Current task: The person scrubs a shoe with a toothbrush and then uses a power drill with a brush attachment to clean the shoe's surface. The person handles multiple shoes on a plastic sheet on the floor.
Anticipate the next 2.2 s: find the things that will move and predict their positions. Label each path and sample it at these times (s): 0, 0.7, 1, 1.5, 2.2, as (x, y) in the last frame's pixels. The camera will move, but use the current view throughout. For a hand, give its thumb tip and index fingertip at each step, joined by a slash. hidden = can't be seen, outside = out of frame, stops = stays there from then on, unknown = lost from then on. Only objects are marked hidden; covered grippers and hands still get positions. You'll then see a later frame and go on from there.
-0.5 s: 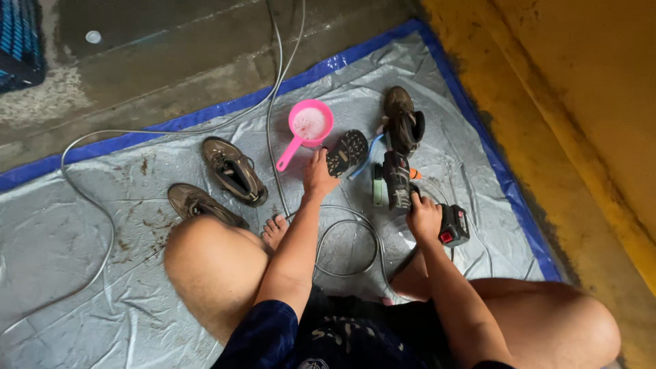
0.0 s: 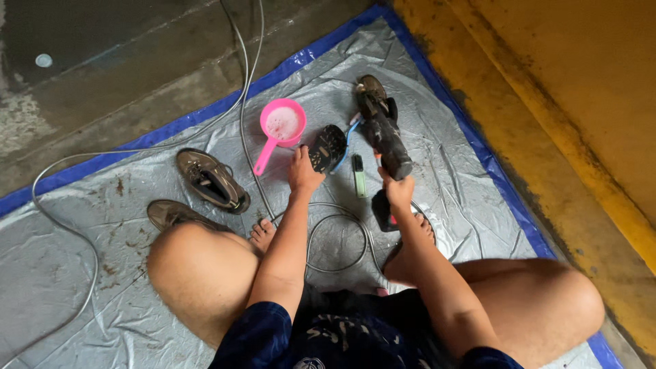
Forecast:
black cordless power tool: (391, 164) (390, 167) (385, 178) (399, 173) (396, 177)
right hand: (379, 169)/(383, 180) (386, 172)/(387, 170) (382, 180)/(382, 189) (398, 175)/(397, 185) (395, 174)/(391, 184)

